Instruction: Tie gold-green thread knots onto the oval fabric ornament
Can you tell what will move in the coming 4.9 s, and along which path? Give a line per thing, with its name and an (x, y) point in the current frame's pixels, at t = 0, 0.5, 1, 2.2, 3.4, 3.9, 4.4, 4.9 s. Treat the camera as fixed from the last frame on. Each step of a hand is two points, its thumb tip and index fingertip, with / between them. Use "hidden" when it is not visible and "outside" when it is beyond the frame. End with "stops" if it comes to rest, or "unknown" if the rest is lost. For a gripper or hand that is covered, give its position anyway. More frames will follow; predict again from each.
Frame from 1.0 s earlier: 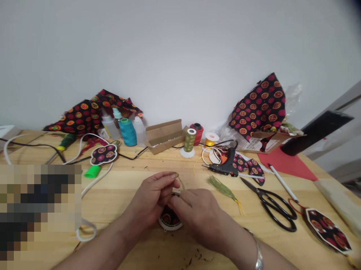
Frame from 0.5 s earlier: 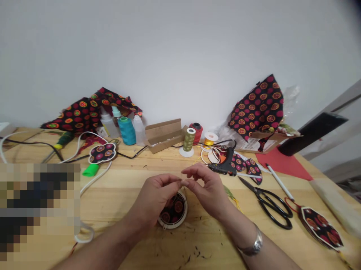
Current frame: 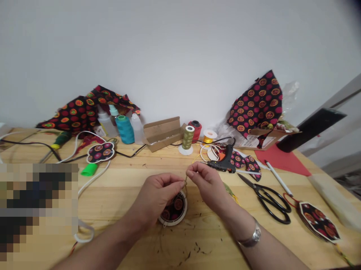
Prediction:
left hand: (186, 183)/(185, 189) (183, 178)/(184, 185) (183, 179)/(183, 184) (184, 179)/(186, 183) (182, 177)/(182, 182) (184, 180)/(182, 187) (184, 180)/(186, 184) (183, 178)/(182, 186)
right hand: (188, 172)/(189, 177) (186, 173)/(181, 172) (180, 177)/(184, 177) (186, 175)/(188, 178) (183, 176)/(183, 178) (183, 178)/(187, 180) (185, 176)/(188, 182) (187, 172)/(190, 178)

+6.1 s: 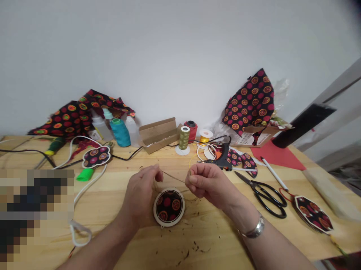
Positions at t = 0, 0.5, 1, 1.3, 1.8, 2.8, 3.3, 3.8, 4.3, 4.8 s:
gold-green knotted thread: (182, 181) (181, 180) (182, 180) (182, 181) (183, 180) (179, 178) (175, 176) (175, 175) (178, 176) (181, 178)
left hand: (159, 170)/(161, 184) (178, 178)/(185, 172) (176, 177)/(182, 173) (183, 183)/(185, 175) (182, 184)/(184, 185) (179, 178)/(178, 183) (176, 175)/(175, 179) (175, 174)/(170, 181) (179, 177)/(180, 180) (181, 180)/(182, 186)
right hand: (191, 180)/(194, 183) (181, 181)/(187, 187) (181, 180)/(184, 185) (182, 180)/(186, 184) (180, 180)/(186, 183) (183, 172)/(181, 185) (178, 186)/(180, 195) (166, 236)/(174, 232) (178, 176)/(178, 175) (180, 176)/(183, 179)

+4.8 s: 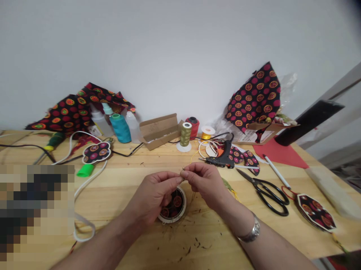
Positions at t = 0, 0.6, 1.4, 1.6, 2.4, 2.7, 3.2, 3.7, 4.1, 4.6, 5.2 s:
left hand: (183, 177)/(184, 182) (183, 178)/(185, 180) (183, 178)/(184, 180) (182, 178)/(183, 180) (181, 176)/(182, 181) (181, 176)/(183, 180) (181, 175)/(181, 181) (181, 175)/(181, 180) (178, 173)/(180, 173) (185, 180)/(185, 185) (186, 184)/(188, 189)

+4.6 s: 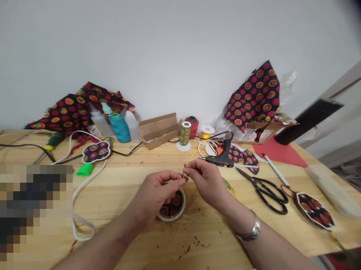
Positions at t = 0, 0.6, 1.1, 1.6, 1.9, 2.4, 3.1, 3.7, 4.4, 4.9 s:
left hand: (184, 179)/(184, 184) (185, 183)/(187, 188) (168, 166)/(170, 183) (176, 173)/(183, 164) (177, 172)/(183, 165) (183, 178)/(186, 175) (180, 175)/(181, 184) (183, 177)/(180, 185) (182, 177)/(183, 183) (176, 169)/(178, 176)
right hand: (186, 170)/(186, 175) (184, 168)/(188, 176) (193, 165)/(197, 172) (184, 170)/(190, 176) (184, 170)/(188, 176) (183, 172)/(186, 177) (181, 174)/(185, 179) (181, 173)/(186, 177) (182, 173)/(186, 176) (184, 168)/(184, 176)

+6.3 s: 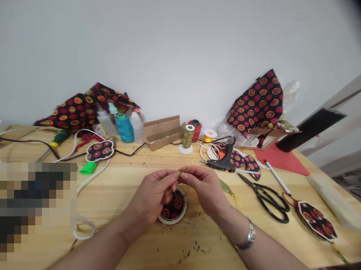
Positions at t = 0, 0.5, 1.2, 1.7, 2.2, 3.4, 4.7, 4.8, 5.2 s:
left hand: (180, 173)/(181, 179) (182, 176)/(182, 186) (184, 177)/(179, 190) (182, 175)/(180, 185) (184, 177)/(181, 187) (184, 179)/(184, 185) (183, 177)/(185, 182) stops
right hand: (181, 176)/(180, 174) (184, 172)/(183, 176) (185, 173)/(185, 179) (182, 174)/(178, 177) (184, 174)/(184, 179) (186, 174)/(186, 180) (184, 175)/(185, 180) (183, 176)/(186, 180) (184, 175)/(187, 181)

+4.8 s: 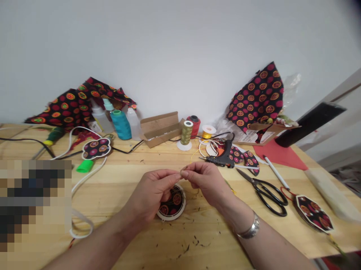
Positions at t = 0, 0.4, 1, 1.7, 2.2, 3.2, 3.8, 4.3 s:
gold-green knotted thread: (182, 171) (184, 171) (185, 171) (188, 166) (192, 154) (184, 174) stops
left hand: (182, 174)/(184, 178) (181, 174)/(184, 176) (179, 173)/(181, 178) (180, 171)/(180, 176) (149, 154)/(154, 153) (182, 176)/(187, 174) (183, 176)/(185, 179) (180, 176)/(182, 180)
right hand: (181, 173)/(184, 176) (183, 172)/(186, 177) (190, 167)/(190, 174) (192, 161)/(196, 168) (204, 150)/(207, 156) (184, 172)/(186, 177) (182, 171)/(186, 175) (180, 173)/(185, 176)

